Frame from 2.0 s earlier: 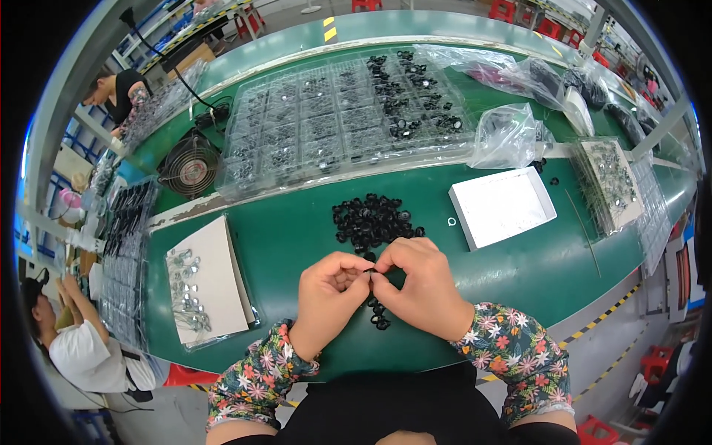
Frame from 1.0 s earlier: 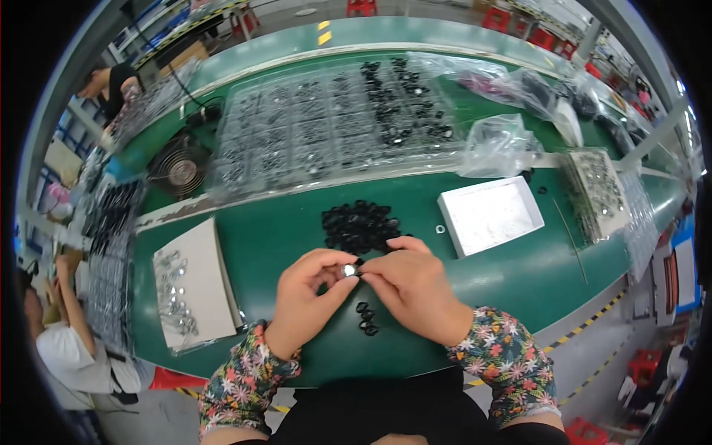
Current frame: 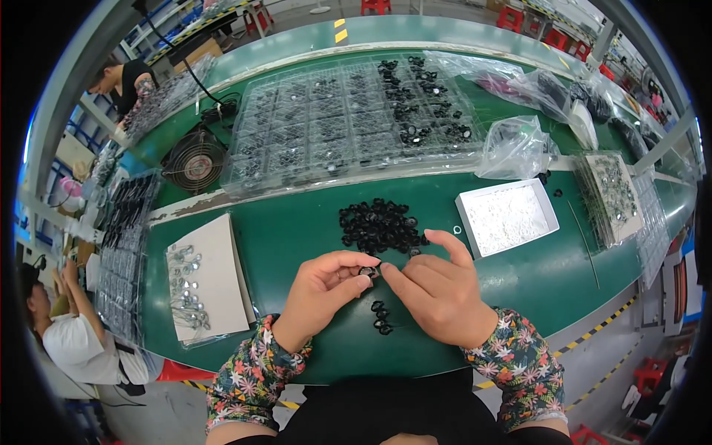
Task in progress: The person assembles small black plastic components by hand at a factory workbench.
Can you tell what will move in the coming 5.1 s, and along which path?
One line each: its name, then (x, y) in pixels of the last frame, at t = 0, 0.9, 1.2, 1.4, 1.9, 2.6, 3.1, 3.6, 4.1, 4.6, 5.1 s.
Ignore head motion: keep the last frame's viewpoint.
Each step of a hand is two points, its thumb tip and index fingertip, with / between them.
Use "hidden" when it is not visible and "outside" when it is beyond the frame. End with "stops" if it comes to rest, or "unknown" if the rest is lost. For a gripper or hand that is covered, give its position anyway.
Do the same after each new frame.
first black earphone housing with wired driver: (368, 273) (357, 268) (363, 275) (366, 279) (365, 273) (379, 301) hidden hidden hidden hidden hidden
bunch of wired black earphone housings: (382, 317) (382, 317) (382, 317) (382, 317) (382, 317) (382, 317) (383, 324) hidden hidden hidden (386, 152)
left hand: (371, 284)/(380, 261) (360, 282)/(369, 262) (368, 287)/(369, 264) (371, 289)/(372, 274) (369, 287)/(378, 260) (380, 312)/(387, 296) (391, 340)/(397, 295) (393, 323)/(396, 308) (392, 314)/(394, 309) (398, 316)/(398, 307) (400, 329)/(407, 293)
right hand: (410, 283)/(396, 267) (418, 276)/(411, 271) (446, 265)/(440, 246) (437, 274)/(427, 249) (417, 277)/(416, 269) (405, 320)/(401, 284) (412, 336)/(407, 294) (412, 323)/(413, 307) (409, 319)/(411, 309) (413, 318)/(418, 315) (416, 140)/(422, 137)

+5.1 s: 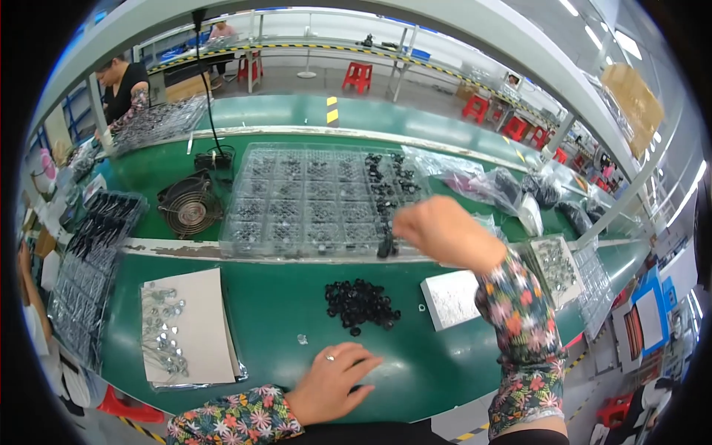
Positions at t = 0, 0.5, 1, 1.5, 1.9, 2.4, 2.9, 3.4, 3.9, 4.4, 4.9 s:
bunch of wired black earphone housings: (387, 245) (352, 151) (351, 157) stops
small silver wired speaker driver: (301, 339) (301, 339) (301, 339) (301, 339) (301, 339) (301, 339) (301, 339) (311, 341) (338, 349) (340, 347) (350, 345)
left hand: (375, 389)/(383, 358) (374, 381)/(382, 356) (374, 375)/(381, 355) (371, 377)/(376, 359) (372, 387)/(384, 371) (317, 333)/(326, 324) (300, 345)/(311, 330) (314, 346)/(316, 337) (336, 358)/(343, 345) (335, 358)/(343, 336) (312, 348)/(322, 338)
right hand: (402, 235)/(407, 232) (366, 146)/(369, 147) (382, 150)/(376, 144) (384, 153)/(370, 150) (397, 155)/(391, 147) (397, 311)/(393, 297) (368, 349)/(361, 340) (355, 354)/(349, 345) (345, 355)/(351, 349) (349, 353)/(353, 345) (357, 351)/(364, 346)

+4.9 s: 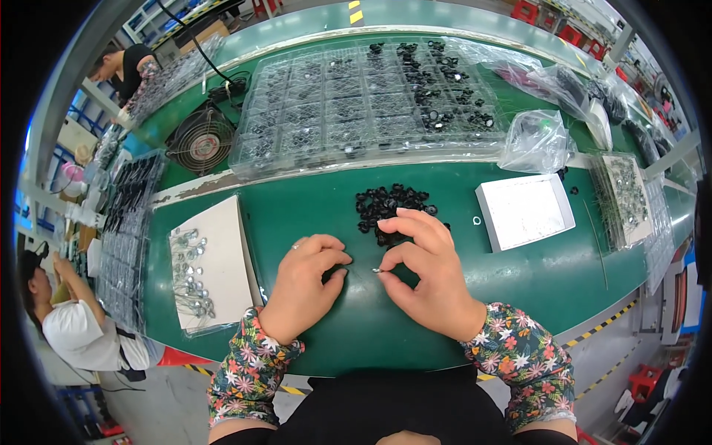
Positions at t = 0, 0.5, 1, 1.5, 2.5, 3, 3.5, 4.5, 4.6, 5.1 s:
small silver wired speaker driver: (376, 270) (371, 268) (373, 267) (376, 266) (378, 260) (391, 249) (395, 258) (427, 243) (424, 247) (403, 258)
black plastic earphone housing: hidden hidden hidden hidden hidden hidden hidden (363, 192) (380, 215) (391, 253)
left hand: (343, 271)/(352, 259) (373, 277)/(373, 262) (369, 275)/(373, 262) (371, 272)/(376, 260) (366, 259)/(375, 249) (377, 248)/(394, 246) (382, 258)/(401, 255) (369, 203)/(365, 188) (383, 226)/(383, 207) (390, 262)/(398, 238)
right hand: (392, 275)/(398, 269) (392, 276)/(395, 272) (393, 275)/(394, 270) (393, 276)/(389, 262) (471, 214)/(474, 210) (523, 195)/(525, 190) (412, 264)/(414, 252) (431, 251)/(439, 240) (427, 255)/(435, 243) (413, 267)/(413, 252)

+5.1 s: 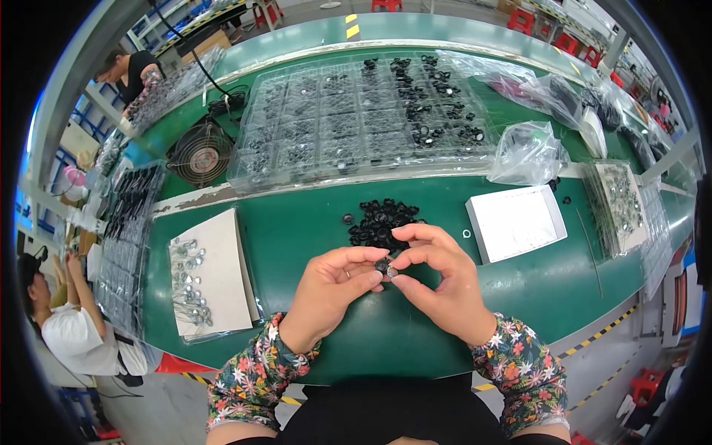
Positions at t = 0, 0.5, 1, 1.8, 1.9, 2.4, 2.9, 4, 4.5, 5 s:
black plastic earphone housing: (382, 266) (387, 270) (388, 273) (392, 274) (391, 274) (389, 273) (389, 276) (392, 280) (389, 274) (388, 269)
left hand: (380, 275)/(389, 252) (379, 273)/(393, 253) (382, 283)/(392, 261) (384, 283)/(393, 262) (384, 284)/(392, 261) (384, 280)/(393, 262) (385, 283)/(395, 264) (390, 292)/(399, 274) (388, 282)/(398, 265) (388, 277)/(398, 257)

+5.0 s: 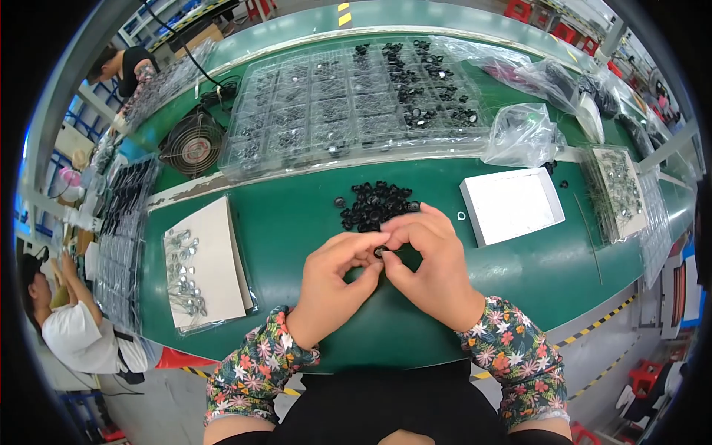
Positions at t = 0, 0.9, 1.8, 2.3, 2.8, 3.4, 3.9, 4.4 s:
small silver wired speaker driver: (380, 253) (373, 250) (376, 312) (374, 323) stops
black plastic earphone housing: (380, 253) (375, 250) (375, 312) (374, 323) stops
small silver wired speaker driver: (325, 249) (325, 249) (325, 249) (325, 249) (325, 250) (369, 248) (379, 245) (387, 247)
left hand: (381, 260)/(391, 240) (375, 262)/(381, 238) (378, 324)/(387, 307) (378, 333)/(382, 319) (327, 253)/(330, 241) (367, 250)/(369, 243) (380, 247)/(380, 237) (389, 244)/(391, 239)
right hand: (395, 254)/(402, 247) (410, 262)/(401, 254) (437, 307)/(433, 302) (428, 289)/(420, 273) (389, 276)/(383, 266) (383, 257)/(384, 247) (398, 252)/(393, 247) (407, 248)/(401, 246)

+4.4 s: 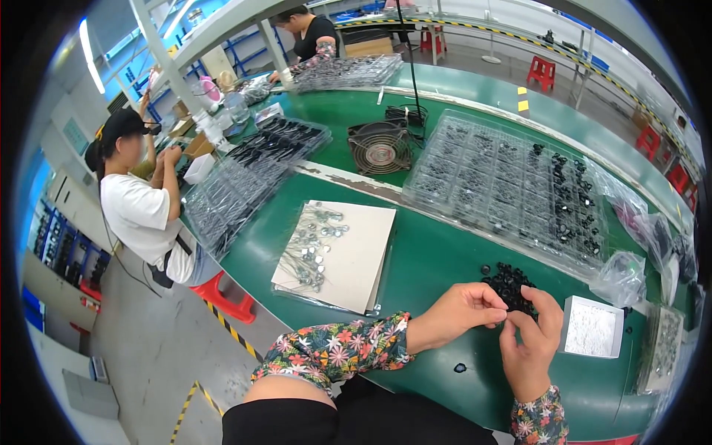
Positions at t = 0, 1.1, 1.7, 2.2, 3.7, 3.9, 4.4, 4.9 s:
small silver wired speaker driver: (506, 315) (489, 302) (494, 308) (493, 316) (508, 316) (515, 316) (507, 310) (505, 312)
black plastic earphone housing: (485, 269) (485, 269) (485, 269) (485, 269) (476, 266) (492, 280) (497, 308) (501, 310)
left hand: (505, 313)/(507, 310) (483, 297)/(494, 297) (487, 303)/(492, 308) (488, 309)/(490, 314) (481, 270)/(482, 262) (489, 278)/(492, 272) (490, 311)/(503, 298) (491, 316)/(502, 304)
right hand: (516, 322)/(517, 318) (570, 305)/(573, 303) (508, 327)/(517, 310) (501, 328)/(504, 323) (510, 325)/(519, 319) (514, 324)/(523, 317) (507, 321)/(515, 312) (509, 323)/(516, 314)

